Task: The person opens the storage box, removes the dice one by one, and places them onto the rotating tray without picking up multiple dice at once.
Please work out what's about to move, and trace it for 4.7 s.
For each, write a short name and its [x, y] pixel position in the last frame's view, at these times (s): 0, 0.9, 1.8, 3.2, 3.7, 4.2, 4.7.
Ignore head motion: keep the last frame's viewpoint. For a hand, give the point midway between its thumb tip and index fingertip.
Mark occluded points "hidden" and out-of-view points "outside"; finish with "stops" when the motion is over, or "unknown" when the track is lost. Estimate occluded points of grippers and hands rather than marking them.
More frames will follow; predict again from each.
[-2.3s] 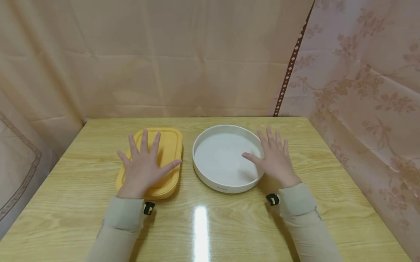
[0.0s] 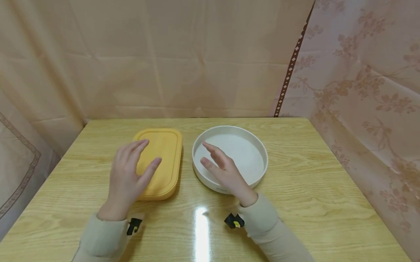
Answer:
left hand: [155, 150] [169, 175] [171, 188] [170, 189] [170, 189] [170, 186] [163, 179]
right hand: [203, 151] [186, 168] [179, 178] [178, 180] [178, 178] stops

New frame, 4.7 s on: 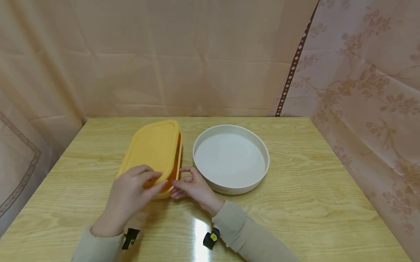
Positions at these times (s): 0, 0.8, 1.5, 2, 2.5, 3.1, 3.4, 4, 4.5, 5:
yellow storage box lid: [150, 154] [143, 144] [118, 139] [110, 147] [102, 154] [101, 158] [101, 162] [103, 166] stops
left hand: [164, 179] [144, 165] [99, 157] [86, 161] [70, 167] [66, 177] [66, 186] [69, 195] [72, 198] [72, 201]

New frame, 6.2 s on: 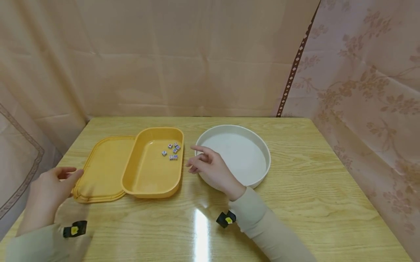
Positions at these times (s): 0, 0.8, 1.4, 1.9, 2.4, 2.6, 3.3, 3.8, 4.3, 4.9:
left hand: [77, 170] [99, 138] [133, 126] [150, 125] [159, 131] [160, 136] [167, 148] [168, 153] stops
right hand: [191, 153] [225, 129] [262, 124] [275, 131] [280, 138] [277, 140] [270, 148] [269, 150] [267, 152] [265, 157]

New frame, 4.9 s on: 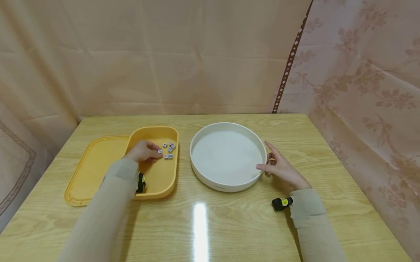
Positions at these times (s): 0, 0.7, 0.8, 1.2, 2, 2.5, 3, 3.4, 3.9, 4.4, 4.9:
small white die: [159, 151] [160, 151] [160, 151] [160, 149] [162, 132] [171, 127] [182, 119] [195, 118] [206, 123] [221, 132] [227, 142]
left hand: [163, 154] [165, 155] [165, 154] [163, 151] [165, 134] [175, 129] [186, 121] [198, 119] [210, 125] [224, 135] [231, 143]

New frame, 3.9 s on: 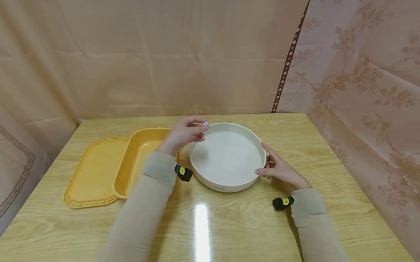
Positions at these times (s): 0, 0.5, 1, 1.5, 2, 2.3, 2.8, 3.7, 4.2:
small white die: [205, 124] [221, 132] [227, 142] [231, 151] [232, 156] [232, 160] [233, 167] stops
left hand: [209, 126] [224, 135] [230, 143] [234, 152] [235, 159] [235, 163] [234, 163] [235, 146] [234, 136]

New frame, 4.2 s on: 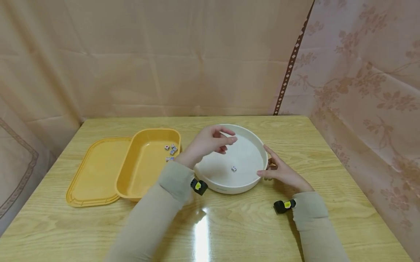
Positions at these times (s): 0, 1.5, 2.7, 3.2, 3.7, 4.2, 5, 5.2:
left hand: [236, 138] [187, 131] [171, 153] [172, 157] [173, 160] [173, 161] [172, 159] [172, 157]

